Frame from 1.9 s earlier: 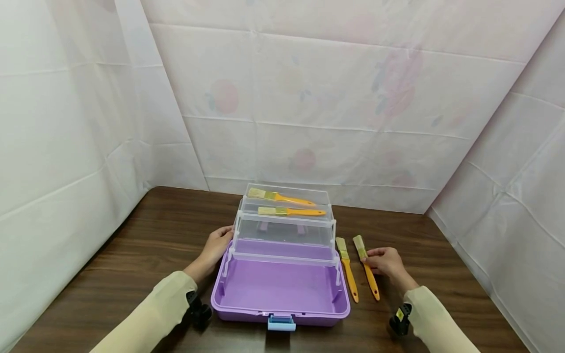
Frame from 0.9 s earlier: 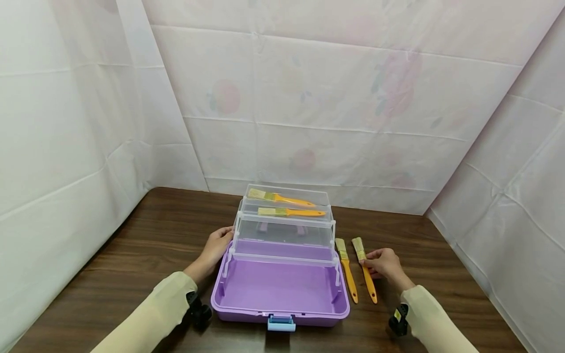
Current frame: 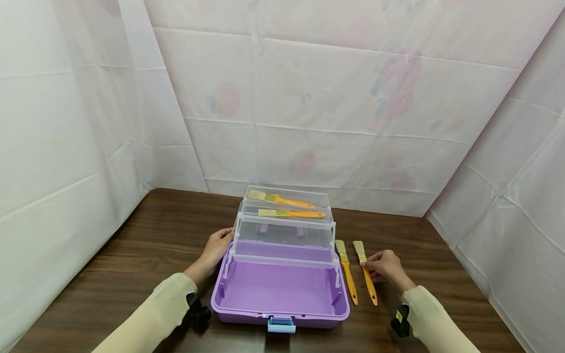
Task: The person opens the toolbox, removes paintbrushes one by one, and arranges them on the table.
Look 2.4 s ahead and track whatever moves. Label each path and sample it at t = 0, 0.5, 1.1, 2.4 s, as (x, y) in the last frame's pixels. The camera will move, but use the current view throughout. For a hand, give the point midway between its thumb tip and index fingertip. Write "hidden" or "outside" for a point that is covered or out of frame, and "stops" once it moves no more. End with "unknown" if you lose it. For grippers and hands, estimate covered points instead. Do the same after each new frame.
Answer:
right hand: (359, 267) (360, 267) (361, 256) (338, 219)

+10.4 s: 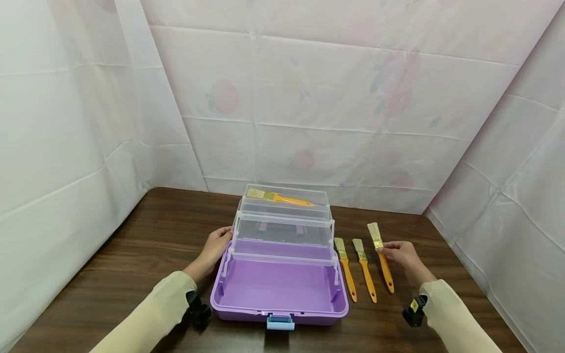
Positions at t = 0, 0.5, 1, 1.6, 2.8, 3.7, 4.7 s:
paintbrush with orange handle: (381, 257) (385, 266) stops
right hand: (375, 250) (378, 260) (377, 262) (375, 263) (377, 264) (378, 266) (381, 257)

